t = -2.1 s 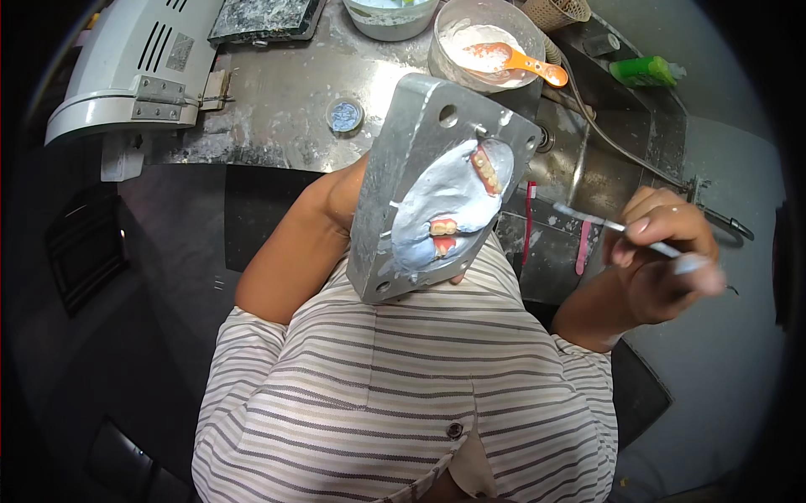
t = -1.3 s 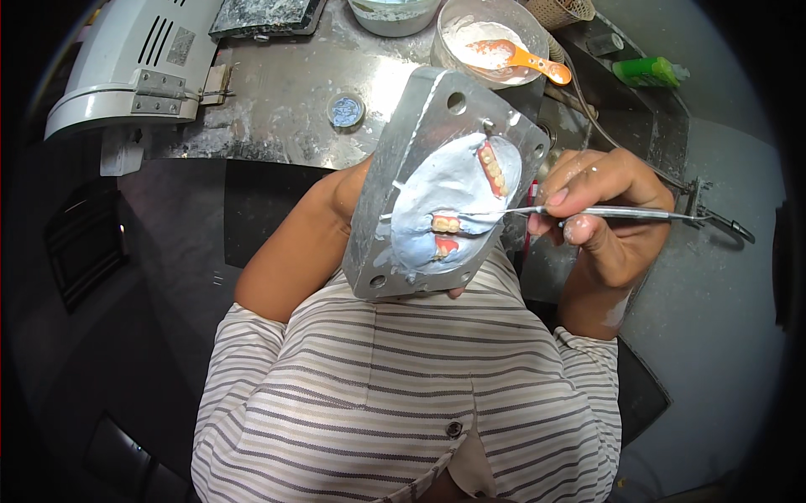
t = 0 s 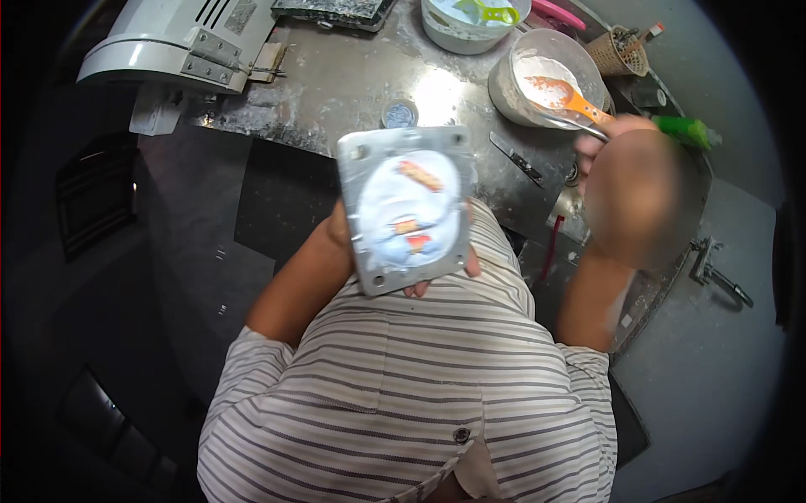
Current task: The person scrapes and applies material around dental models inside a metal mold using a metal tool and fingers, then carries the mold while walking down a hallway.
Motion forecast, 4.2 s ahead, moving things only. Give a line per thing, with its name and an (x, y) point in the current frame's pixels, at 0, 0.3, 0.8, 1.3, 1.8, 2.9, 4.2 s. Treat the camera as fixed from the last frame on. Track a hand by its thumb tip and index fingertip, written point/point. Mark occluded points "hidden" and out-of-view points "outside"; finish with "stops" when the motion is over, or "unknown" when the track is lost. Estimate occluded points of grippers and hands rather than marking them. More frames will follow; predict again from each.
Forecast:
square metal mold with plaster and dental models: (407, 209) (278, 203) (310, 161) (318, 146) (310, 146) (373, 140) (401, 154)
thin metal dental spatula: (589, 128) (464, 104) (445, 104) (449, 107) (455, 105) (474, 197) (504, 169)
left hand: (398, 158)/(473, 212) (270, 178)/(333, 174) (292, 141)/(356, 131) (287, 132)/(368, 120) (281, 130)/(357, 123) (333, 100)/(437, 101) (342, 108)/(423, 96)
right hand: (618, 137)/(606, 127) (429, 104)/(432, 108) (413, 106)/(415, 110) (416, 105)/(417, 108) (427, 100)/(422, 102) (447, 204)/(448, 175) (474, 188)/(461, 107)

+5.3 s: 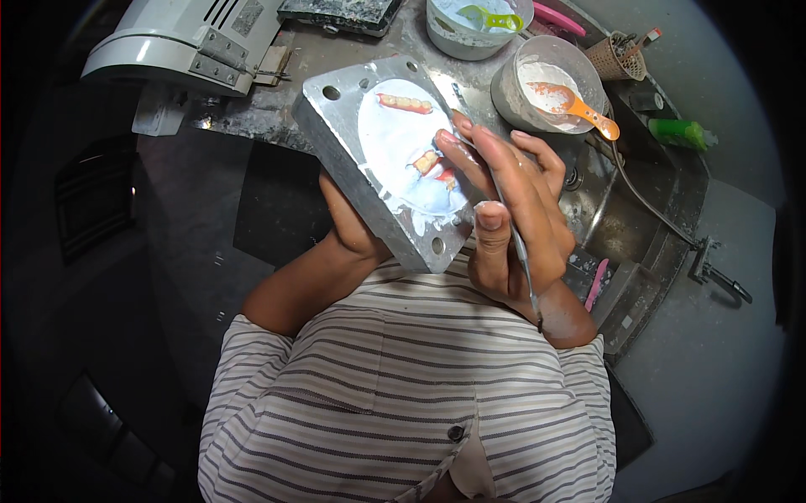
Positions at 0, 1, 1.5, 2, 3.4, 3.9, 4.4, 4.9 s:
square metal mold with plaster and dental models: (401, 157) (420, 171) (422, 172) (420, 164) (424, 166) (407, 175) (430, 166) (494, 179)
thin metal dental spatula: (506, 204) (531, 170) (530, 169) (514, 188) (520, 182) (575, 202) (629, 227) (676, 255)
left hand: (323, 128)/(417, 98) (364, 125)/(447, 119) (371, 123)/(462, 125) (369, 127)/(435, 121) (357, 119)/(433, 111) (410, 128)/(497, 186) (398, 108)/(512, 153) (444, 97)/(553, 133)
right hand: (473, 195)/(479, 132) (475, 176)/(469, 126) (478, 178)/(475, 128) (489, 216)/(479, 175) (506, 204)/(481, 157) (675, 278)/(674, 278) (677, 288)/(672, 281) (639, 349)/(646, 234)

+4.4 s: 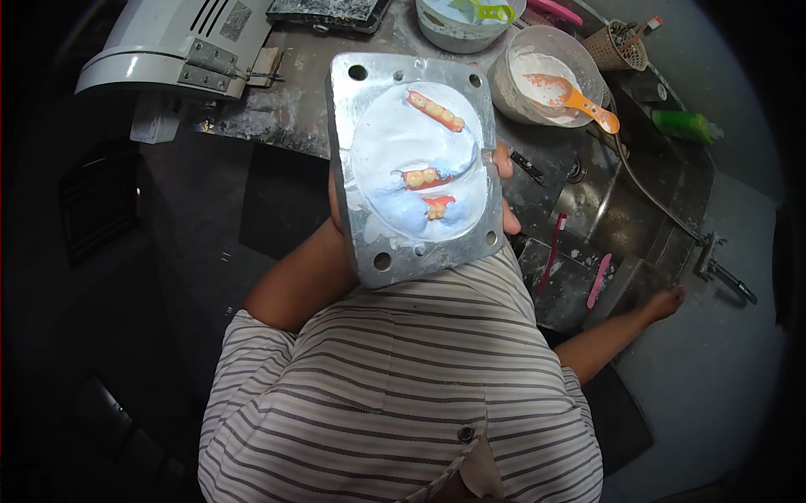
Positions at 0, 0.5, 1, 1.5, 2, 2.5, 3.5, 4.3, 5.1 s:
square metal mold with plaster and dental models: (414, 166) (478, 179) (477, 186) (474, 189) (471, 189) (471, 190) (474, 195) (471, 193) (465, 185)
thin metal dental spatula: (617, 233) (670, 264) (619, 250) (638, 242) (629, 239) (618, 227) (618, 201) (623, 202) (615, 247)
left hand: (379, 109)/(501, 150) (424, 96)/(542, 128) (416, 108)/(526, 129) (416, 112)/(527, 127) (421, 116)/(530, 131) (426, 121)/(527, 135) (431, 129)/(523, 122) (427, 131)/(511, 124) (417, 139)/(494, 143)
right hand: (683, 287)/(678, 279) (626, 363)/(636, 241) (568, 343)/(586, 236) (622, 343)/(585, 199) (612, 345)/(588, 199) (614, 343)/(582, 191) (528, 218)/(571, 164) (531, 220)/(578, 161) (545, 273)/(561, 254)

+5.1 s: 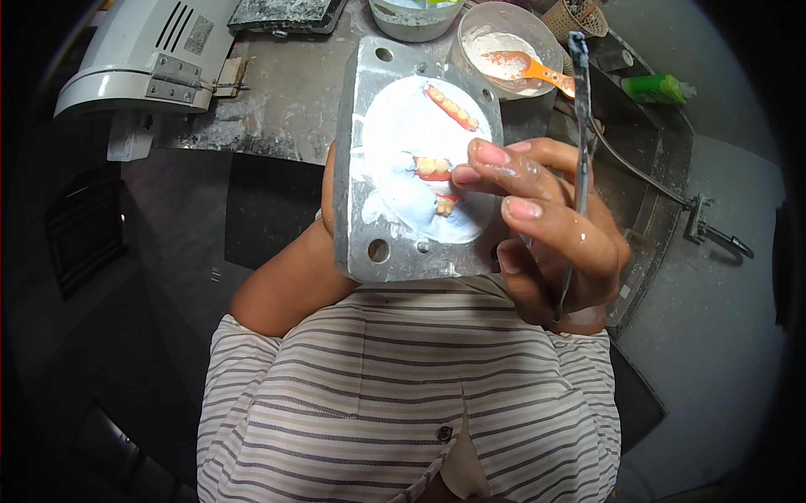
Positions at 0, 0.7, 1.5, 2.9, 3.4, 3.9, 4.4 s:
square metal mold with plaster and dental models: (422, 161) (417, 161) (396, 156) (403, 164) (402, 160) (419, 169) (423, 166)
thin metal dental spatula: (582, 186) (595, 176) (600, 173) (564, 168) (548, 176) (585, 147) (577, 140)
left hand: (368, 121)/(447, 114) (361, 113)/(445, 100) (328, 116)/(434, 77) (333, 107)/(439, 99) (341, 104)/(441, 98) (366, 103)/(457, 102) (369, 99)/(463, 102)
right hand: (511, 231)/(517, 196) (521, 218)/(533, 170) (539, 202)/(557, 125) (492, 223)/(517, 142) (478, 245)/(484, 158) (507, 227)/(524, 145) (508, 220)/(521, 146)

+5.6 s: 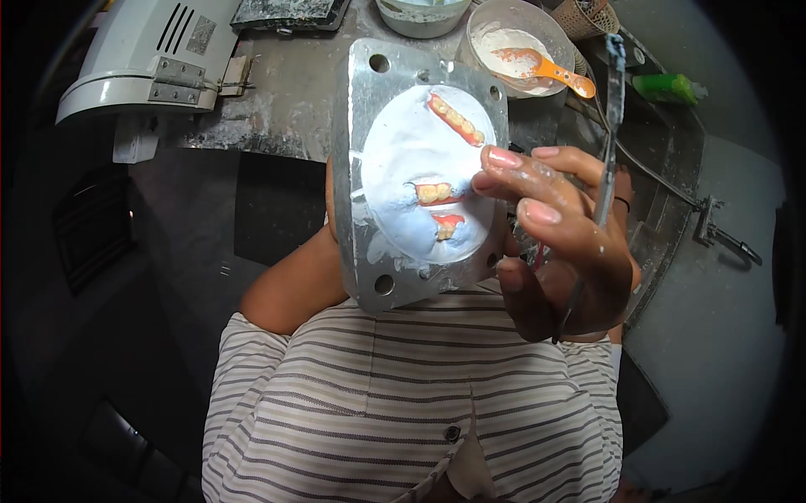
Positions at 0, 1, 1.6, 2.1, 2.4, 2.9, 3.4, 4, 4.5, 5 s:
square metal mold with plaster and dental models: (424, 174) (412, 171) (380, 162) (374, 163) (371, 162) (372, 161) (426, 175) stops
thin metal dental spatula: (604, 199) (620, 183) (536, 186) (542, 189) (533, 188) (539, 191) (572, 150) (545, 160) (557, 153) (554, 162)
left hand: (375, 112)/(465, 121) (380, 113)/(458, 114) (344, 117)/(429, 106) (437, 159)/(442, 109) (395, 122)/(444, 111) (324, 117)/(427, 104) (381, 105)/(482, 114) (382, 119)/(487, 132) (388, 110)/(493, 131) (389, 102)/(496, 119)
right hand: (493, 266)/(512, 206) (540, 229)/(567, 165) (500, 235)/(476, 167) (511, 235)/(490, 167) (507, 237)/(484, 172) (504, 239)/(483, 180) (542, 214)/(517, 144) (514, 231)/(489, 173) (523, 225)/(500, 170) (521, 227)/(497, 175)

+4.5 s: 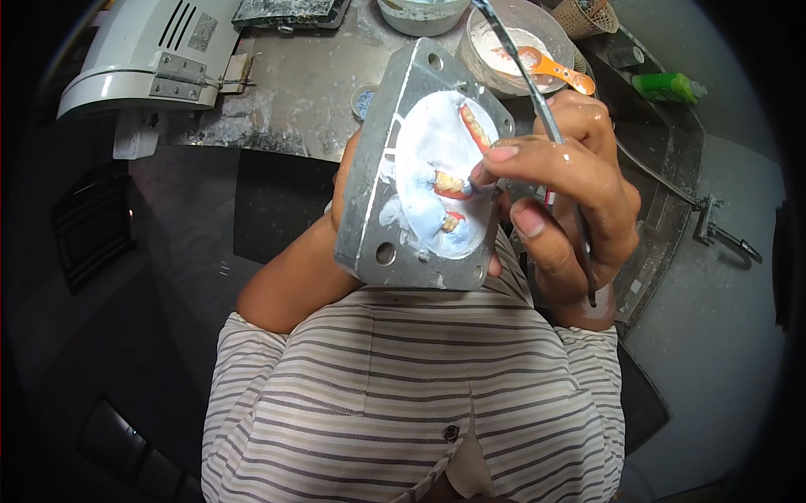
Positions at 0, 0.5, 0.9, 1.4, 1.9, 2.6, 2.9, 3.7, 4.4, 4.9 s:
square metal mold with plaster and dental models: (431, 171) (431, 170) (428, 171) (428, 179) (427, 178) (435, 161) (431, 158) (422, 203) (429, 200) (433, 200)
thin metal dental spatula: (557, 142) (554, 151) (558, 141) (626, 149) (671, 166) (659, 158) (653, 180) (631, 171) (613, 177) (623, 178)
left hand: (388, 104)/(493, 124) (389, 95)/(496, 112) (382, 100)/(490, 116) (426, 129)/(517, 193) (434, 126)/(514, 183) (406, 77)/(509, 107) (403, 85)/(489, 96) (408, 104)/(515, 141) (382, 136)/(442, 140) (396, 116)/(470, 124)
right hand: (524, 215)/(500, 158) (522, 217)/(497, 163) (524, 213)/(498, 158) (559, 227)/(574, 153) (612, 230)/(637, 155) (635, 208)/(636, 129) (687, 248)/(641, 143) (671, 209)/(621, 150) (630, 218)/(589, 161) (648, 208)/(600, 161)

